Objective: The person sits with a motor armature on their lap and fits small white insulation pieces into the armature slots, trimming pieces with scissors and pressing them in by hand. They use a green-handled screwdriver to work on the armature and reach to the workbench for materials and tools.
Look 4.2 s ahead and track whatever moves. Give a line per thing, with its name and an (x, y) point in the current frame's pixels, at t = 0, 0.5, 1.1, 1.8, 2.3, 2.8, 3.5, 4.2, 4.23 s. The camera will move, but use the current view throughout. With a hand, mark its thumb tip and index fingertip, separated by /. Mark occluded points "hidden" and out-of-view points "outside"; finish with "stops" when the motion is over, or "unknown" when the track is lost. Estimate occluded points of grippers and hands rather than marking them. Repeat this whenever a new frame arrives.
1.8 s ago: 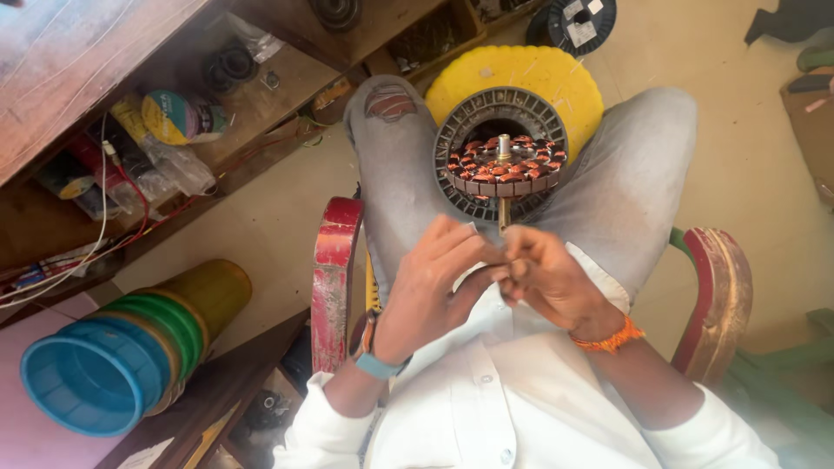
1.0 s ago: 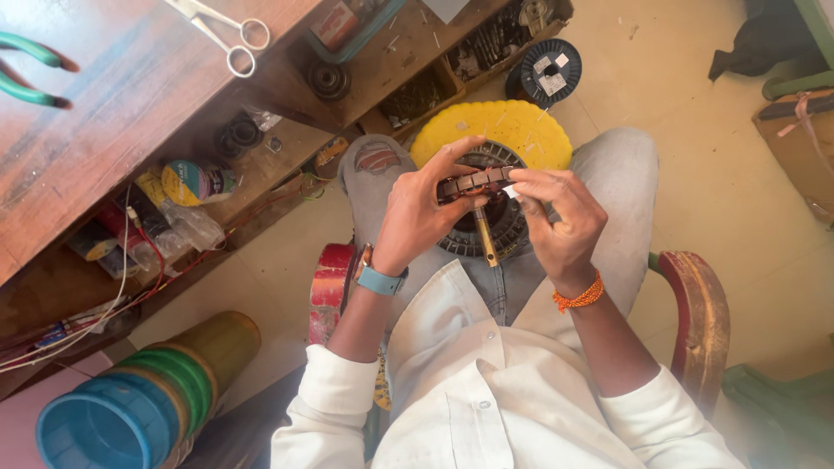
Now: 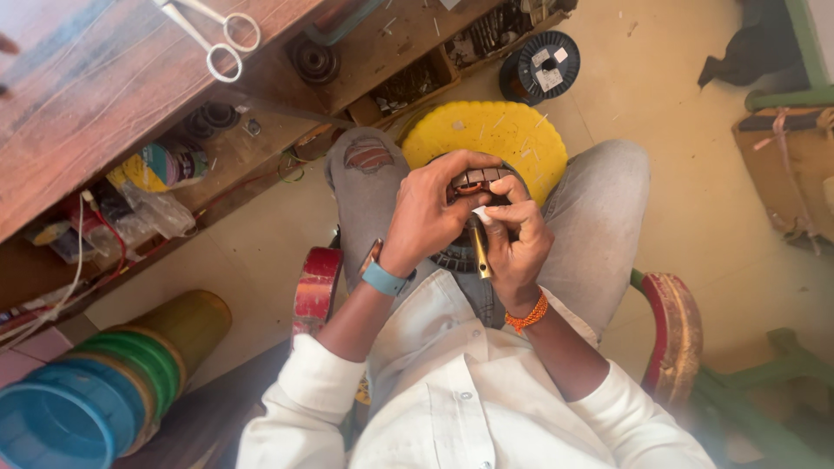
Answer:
copper-wound motor armature: (477, 185) (488, 190) (484, 212) (489, 188) (490, 183) (491, 186) (481, 190) (497, 222) (498, 224)
small white insulation piece: (481, 214) (509, 205) (507, 219) (517, 182) (521, 189) (517, 194) (500, 193) (539, 227) (548, 230)
left hand: (482, 199)/(493, 162) (497, 206)/(503, 120) (505, 232)/(517, 170) (498, 204)/(505, 162) (506, 202)/(510, 159) (506, 205)/(511, 163) (486, 200)/(497, 167) (500, 245)/(515, 194) (500, 251)/(515, 198)
right hand: (483, 211)/(495, 209) (512, 202)/(518, 196) (524, 216)/(518, 210) (528, 184)/(536, 180) (541, 184)/(536, 183) (527, 192)/(531, 191) (512, 195)/(510, 185) (543, 223)/(547, 207) (549, 227)/(551, 209)

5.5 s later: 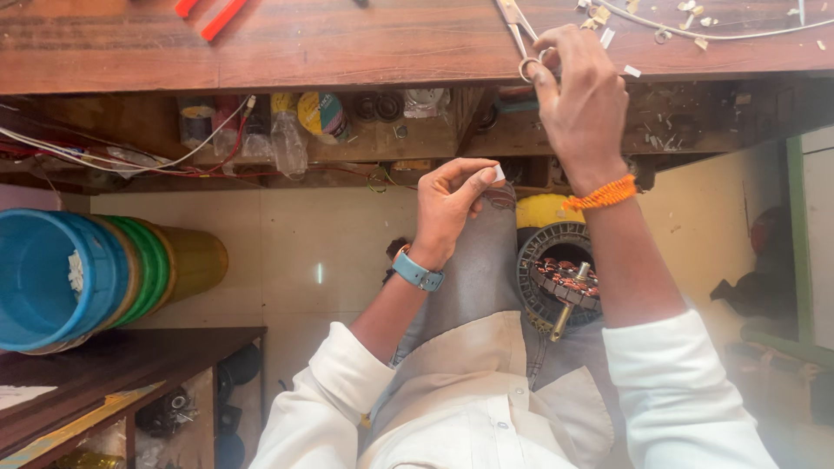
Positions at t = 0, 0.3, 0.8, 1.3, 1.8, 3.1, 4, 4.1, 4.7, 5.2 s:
small white insulation piece: (499, 173) (499, 177) (516, 197) (516, 199) (512, 201) (530, 216) (542, 240) (543, 239) (541, 239) (542, 222)
metal scissors: (521, 35) (521, 73) (530, 253) (527, 249) (527, 254) (556, 258) (546, 293) (546, 290) (542, 291) (565, 285)
left hand: (489, 174)/(495, 167) (488, 173)/(493, 170) (504, 190)/(507, 189) (505, 193)/(509, 194) (504, 194)/(505, 195) (520, 211)/(531, 193) (533, 230)/(541, 228) (534, 231)/(541, 228) (535, 230)/(542, 229) (531, 212)/(537, 212)
right hand: (528, 64)/(543, 43) (540, 132)/(560, 64) (526, 339)/(494, 294) (524, 333)/(499, 295) (523, 334)/(509, 309) (525, 336)/(508, 296) (516, 381)/(503, 334) (515, 377)/(503, 331) (517, 376)/(503, 331) (545, 354)/(536, 333)

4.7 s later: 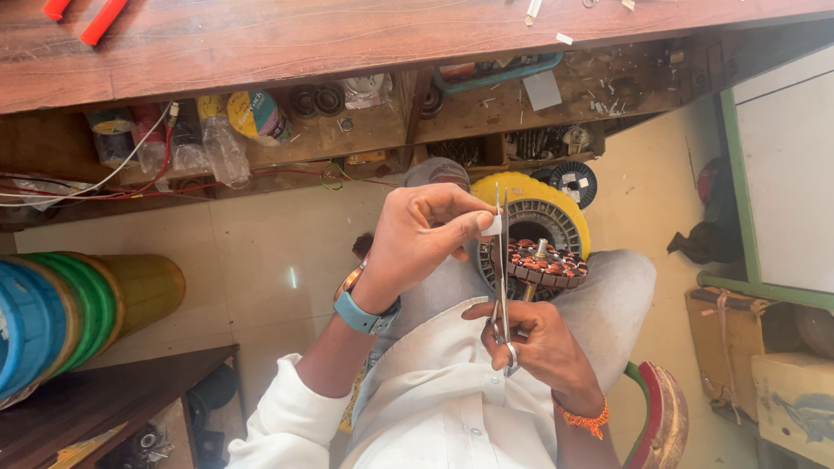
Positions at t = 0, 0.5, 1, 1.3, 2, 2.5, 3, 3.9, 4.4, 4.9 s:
copper-wound motor armature: (538, 264) (538, 264) (538, 264) (538, 264) (542, 263) (535, 265) (537, 234) (556, 237) stops
small white insulation piece: (493, 225) (492, 207) (479, 179) (476, 178) (582, 232) (575, 236) (569, 241) (572, 235) (577, 244) (576, 253)
metal scissors: (502, 276) (525, 266) (553, 61) outside outside stops
left hand: (485, 216)/(493, 214) (480, 198)/(486, 197) (466, 177)/(472, 180) (466, 176)/(477, 178) (538, 261)/(530, 247) (532, 277)/(543, 262) (533, 247)/(544, 214) (553, 251)/(578, 223) (560, 259)/(575, 222) (565, 252)/(569, 232)
right hand: (488, 365)/(470, 321) (514, 338)/(504, 316) (551, 127)/(537, 86) outside (589, 228)/(578, 225) (660, 321)/(663, 321) (576, 242)/(584, 238) (589, 248)/(588, 236) (586, 251)/(593, 244) (585, 259)/(590, 250)

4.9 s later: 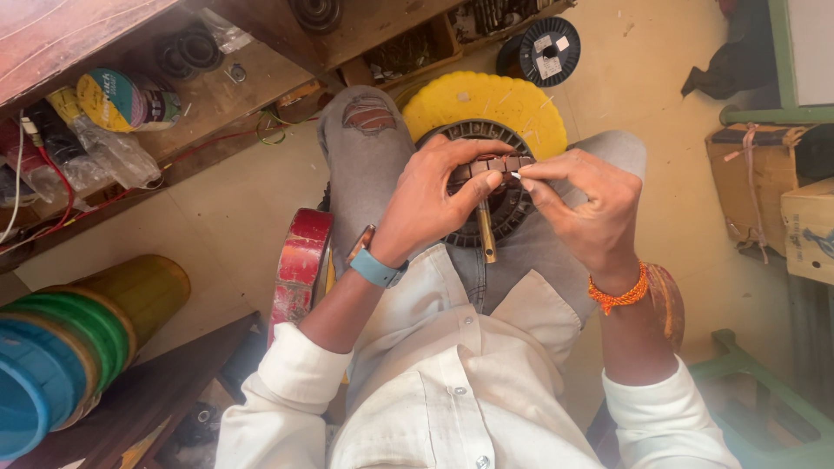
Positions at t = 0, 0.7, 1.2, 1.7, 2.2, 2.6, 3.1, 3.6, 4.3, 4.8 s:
copper-wound motor armature: (486, 172) (491, 166) (494, 175) (495, 172) (497, 167) (498, 163) (503, 161) (497, 168) (481, 209) (478, 207)
small white insulation piece: (516, 175) (508, 173) (521, 187) (521, 178) (511, 176) (510, 170) (518, 166) (512, 170) (496, 238) (494, 241)
left hand: (498, 180)/(504, 149) (496, 182)/(500, 153) (503, 192)/(507, 157) (501, 189)/(505, 154) (500, 185)/(504, 153) (504, 179)/(504, 151) (515, 178)/(511, 150) (504, 189)/(504, 150) (495, 242)/(482, 212) (498, 240)/(479, 212)
right hand: (528, 178)/(531, 168) (522, 181)/(523, 173) (533, 184)/(538, 184) (527, 181)/(538, 177) (523, 186)/(525, 176) (531, 184)/(519, 172) (544, 178)/(522, 167) (531, 182)/(517, 173) (501, 241)/(504, 206) (497, 239)/(501, 206)

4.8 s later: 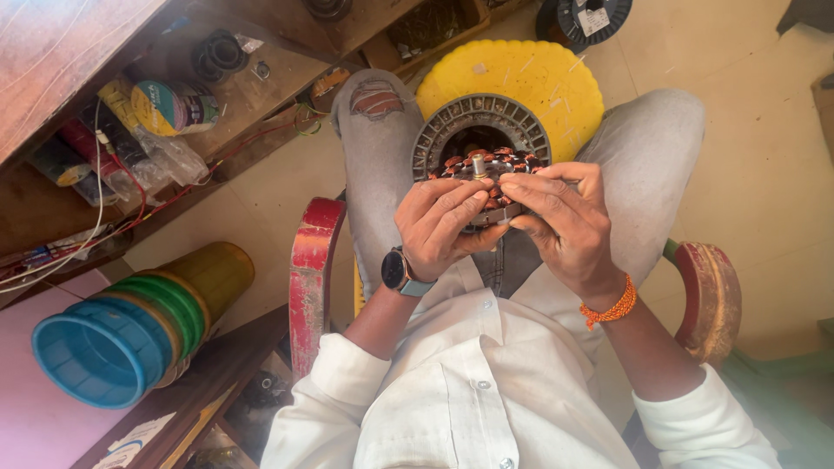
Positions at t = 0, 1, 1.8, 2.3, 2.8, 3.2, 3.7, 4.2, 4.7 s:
green-handled screwdriver: hidden hidden hidden outside outside (731, 169) (612, 206) (593, 193) (591, 199)
left hand: (510, 222)/(483, 193) (504, 209)/(492, 182) (511, 204)/(502, 175) (505, 229)/(505, 189) (492, 222)/(494, 194) (488, 232)/(491, 191) (505, 226)/(513, 173) (506, 226)/(513, 184) (513, 226)/(519, 181)
right hand: (506, 221)/(510, 185) (519, 212)/(526, 157) (583, 159)/(568, 136) outside outside (741, 172)/(739, 158) (605, 201)/(617, 189) (566, 194)/(578, 178) (565, 196)/(575, 184)

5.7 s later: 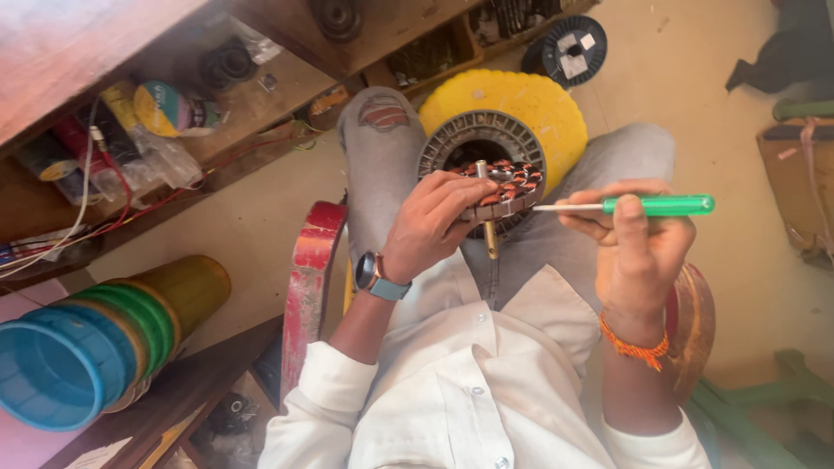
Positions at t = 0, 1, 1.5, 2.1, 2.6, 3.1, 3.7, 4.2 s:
copper-wound motor armature: (493, 190) (492, 152) (492, 152) (496, 158) (500, 179) (498, 186) (495, 191) (492, 182)
green-handled screwdriver: (625, 206) (562, 181) (567, 158) (571, 169) hidden hidden hidden hidden
left hand: (482, 217)/(493, 176) (496, 170)/(510, 129) (503, 170)/(520, 130) (507, 173)/(524, 132) (507, 203)/(530, 164) (498, 228)/(510, 181) (497, 223)/(496, 194) (493, 223)/(466, 156)
right hand: (625, 197)/(606, 190) (532, 160)/(540, 157) (540, 153)/(544, 142) (542, 162)/(550, 152) unknown

